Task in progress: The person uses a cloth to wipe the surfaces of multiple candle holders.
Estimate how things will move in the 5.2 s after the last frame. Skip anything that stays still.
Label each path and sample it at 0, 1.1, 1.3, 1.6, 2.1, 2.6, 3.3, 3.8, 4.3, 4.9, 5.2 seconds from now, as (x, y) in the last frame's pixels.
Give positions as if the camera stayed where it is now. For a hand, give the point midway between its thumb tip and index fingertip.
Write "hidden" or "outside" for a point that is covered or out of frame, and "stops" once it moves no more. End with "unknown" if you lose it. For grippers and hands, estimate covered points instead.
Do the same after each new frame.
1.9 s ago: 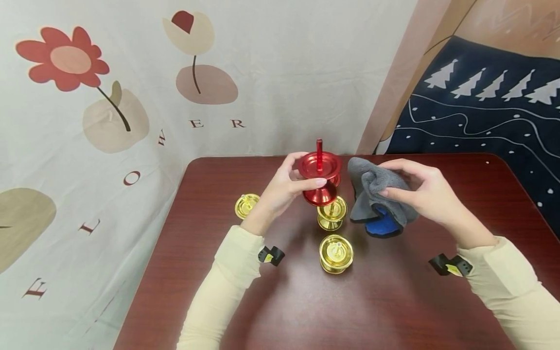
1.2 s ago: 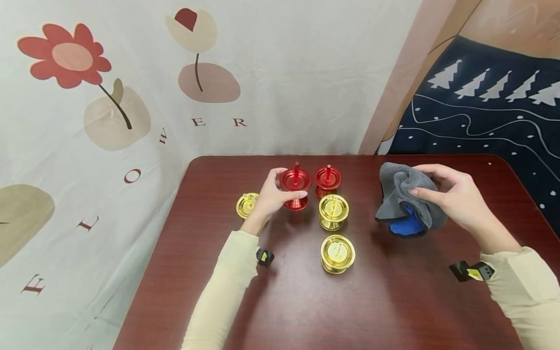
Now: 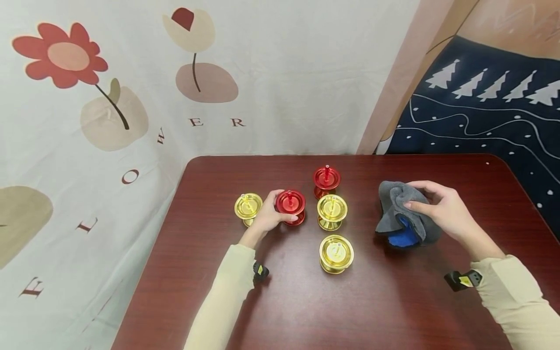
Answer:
gold candle holder: (249, 209) (249, 209) (249, 209) (249, 209) (250, 211) (252, 200) (313, 198) (340, 207) (344, 202) (342, 204) (343, 207)
gray and blue cloth: (407, 214) (408, 215) (407, 216) (406, 219) (406, 219) (405, 204) (385, 196) (377, 212) (374, 216) (377, 219) (383, 215)
left hand: (283, 205) (243, 192) (235, 196) (237, 204) (241, 207) (244, 196) (308, 195) (338, 206) stops
right hand: (398, 194) (399, 195) (399, 197) (397, 199) (397, 199) (398, 183) (376, 176) (357, 195) (351, 201) (354, 201) (364, 193)

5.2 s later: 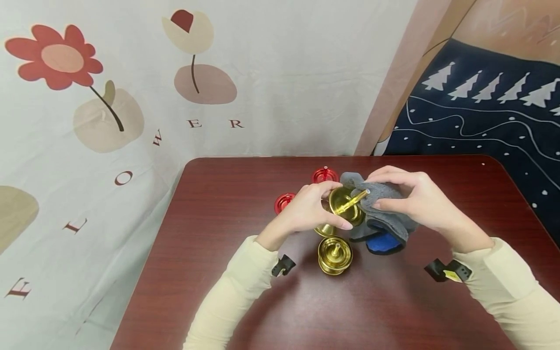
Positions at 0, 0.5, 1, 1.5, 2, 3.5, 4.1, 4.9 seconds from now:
gold candle holder: (343, 207) (343, 200) (342, 199) (343, 203) (345, 206) (343, 196) (345, 201) (340, 194)
gray and blue cloth: (382, 215) (381, 206) (380, 209) (379, 212) (383, 206) (380, 209) (379, 202) (374, 207)
left hand: (340, 206) (336, 196) (338, 191) (337, 195) (337, 197) (337, 191) stops

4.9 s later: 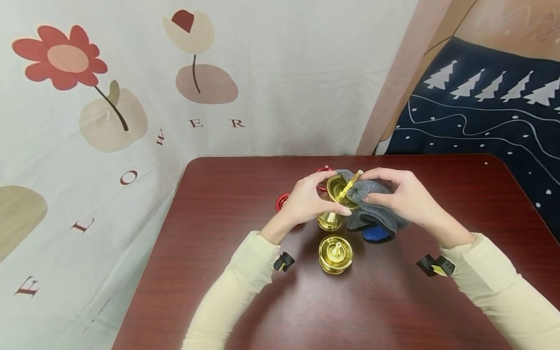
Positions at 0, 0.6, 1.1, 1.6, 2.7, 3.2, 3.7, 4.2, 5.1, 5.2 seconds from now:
gold candle holder: (340, 194) (343, 196) (342, 195) (338, 191) (337, 186) (330, 178) (341, 180) (347, 176) stops
gray and blue cloth: (374, 207) (379, 204) (378, 200) (372, 205) (372, 199) (380, 191) (373, 198) (378, 193) stops
left hand: (336, 192) (336, 191) (336, 190) (335, 187) (332, 180) (315, 161) (324, 164) (329, 173) (341, 185) (341, 185)
right hand: (354, 189) (358, 184) (356, 184) (349, 186) (353, 180) (370, 172) (356, 177) (362, 171) stops

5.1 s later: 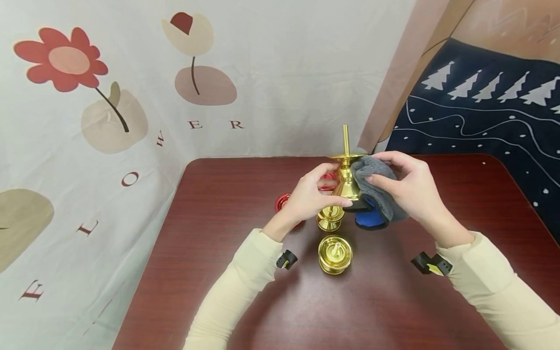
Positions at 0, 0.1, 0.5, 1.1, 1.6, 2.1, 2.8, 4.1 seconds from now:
gold candle holder: (347, 176) (347, 176) (349, 172) (343, 176) (346, 172) (343, 176) (347, 173) (301, 162)
gray and blue cloth: (379, 191) (376, 191) (380, 187) (376, 190) (378, 189) (375, 193) (380, 188) (394, 184)
left hand: (339, 185) (340, 184) (334, 182) (338, 182) (334, 179) (337, 182) (334, 182) (296, 174)
right hand: (361, 168) (360, 168) (366, 163) (359, 167) (364, 166) (360, 169) (367, 167) (390, 165)

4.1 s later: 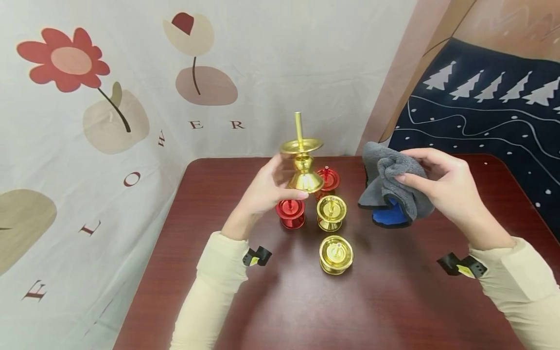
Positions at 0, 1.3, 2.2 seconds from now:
gold candle holder: (303, 162) (244, 198) (254, 213)
gray and blue cloth: (396, 185) (415, 197) (411, 213)
left hand: (298, 174) (237, 195) (244, 211)
right hand: (392, 166) (412, 179) (403, 197)

